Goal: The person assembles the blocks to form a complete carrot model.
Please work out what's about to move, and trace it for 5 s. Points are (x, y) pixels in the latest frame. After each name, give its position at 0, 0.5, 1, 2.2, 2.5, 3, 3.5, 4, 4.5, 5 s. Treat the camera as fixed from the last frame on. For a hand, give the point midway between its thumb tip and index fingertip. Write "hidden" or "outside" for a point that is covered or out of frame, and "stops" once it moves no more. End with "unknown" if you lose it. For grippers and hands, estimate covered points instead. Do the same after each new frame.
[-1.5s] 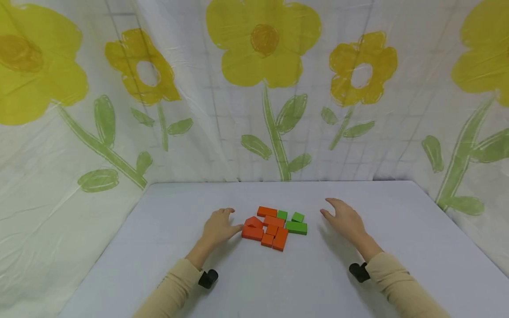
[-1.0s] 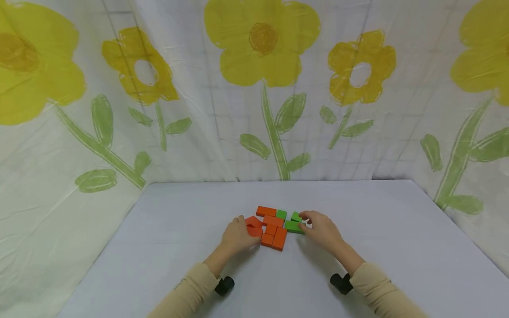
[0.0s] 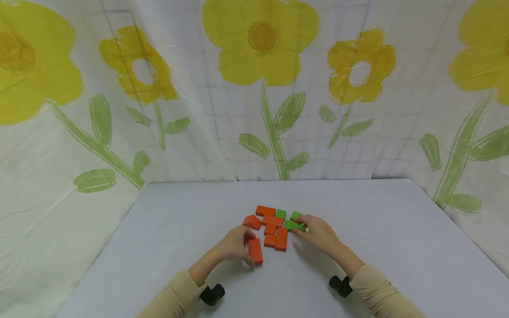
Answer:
orange rectangular block: (255, 251) (263, 263) stops
orange rectangular block: (282, 238) (282, 238) (282, 239) (275, 264) stops
orange rectangular block: (273, 222) (273, 222) (273, 222) (273, 222) (273, 222) (273, 222) (275, 225) (275, 227) (277, 225) (287, 250)
left hand: (252, 252) (260, 264) stops
right hand: (291, 228) (280, 237) (279, 241) (272, 266) (271, 266) (275, 237) (274, 235) (271, 227) (273, 224) (285, 252)

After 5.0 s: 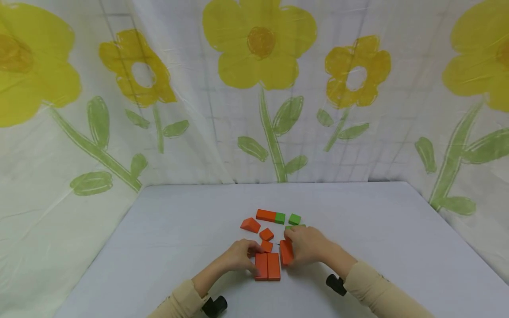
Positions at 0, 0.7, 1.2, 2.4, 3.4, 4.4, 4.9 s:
orange rectangular block: (285, 253) (286, 266) stops
orange square block: (266, 246) (266, 246) (266, 246) (266, 246) (283, 258) (271, 287) (271, 287)
right hand: (284, 254) (283, 269) (285, 268) (284, 258) (275, 263) (268, 292) (267, 277)

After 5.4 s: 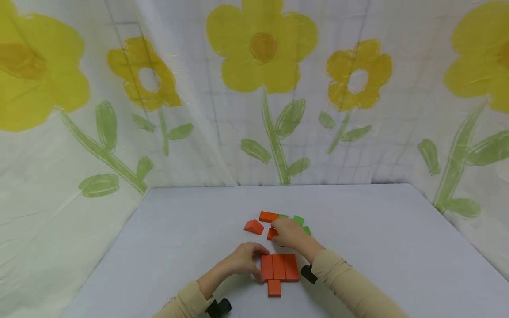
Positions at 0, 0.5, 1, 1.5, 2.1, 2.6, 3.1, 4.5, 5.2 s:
orange square block: (272, 234) (287, 251) (292, 294) (287, 287) stops
orange rectangular block: (269, 216) (269, 216) (269, 216) (269, 216) (269, 216) (268, 217) (276, 246) (281, 301) (279, 301)
right hand: (271, 237) (283, 253) (287, 296) (284, 290) (276, 226) (272, 222) (279, 251) (282, 301) (252, 219)

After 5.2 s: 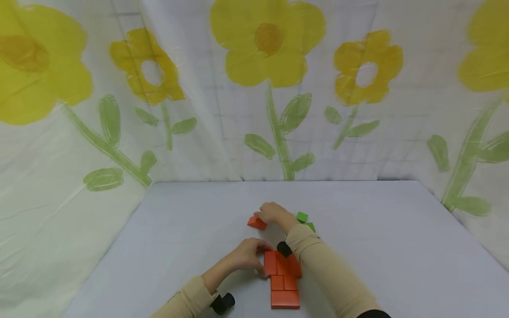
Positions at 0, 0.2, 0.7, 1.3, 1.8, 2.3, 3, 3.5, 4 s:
orange triangular block: (256, 223) (253, 223) (253, 230) (285, 288) (284, 312) stops
green rectangular block: (310, 227) (310, 227) (310, 227) (310, 227) (310, 227) (310, 227) (295, 234) (281, 243) (281, 245)
right hand: (256, 215) (254, 221) (254, 229) (277, 290) (273, 317) (278, 301) (300, 235) (283, 242) (284, 244)

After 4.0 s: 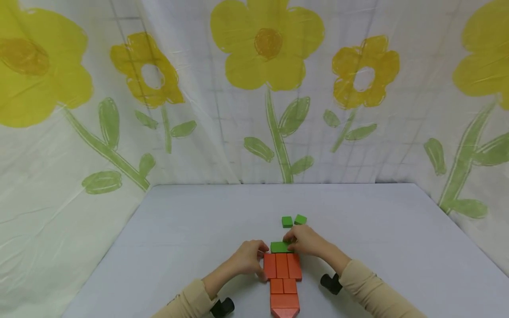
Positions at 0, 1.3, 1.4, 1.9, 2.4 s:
green square block: (287, 222) (269, 235) stops
right hand: (283, 246) (266, 233) (267, 233) (270, 230) unknown

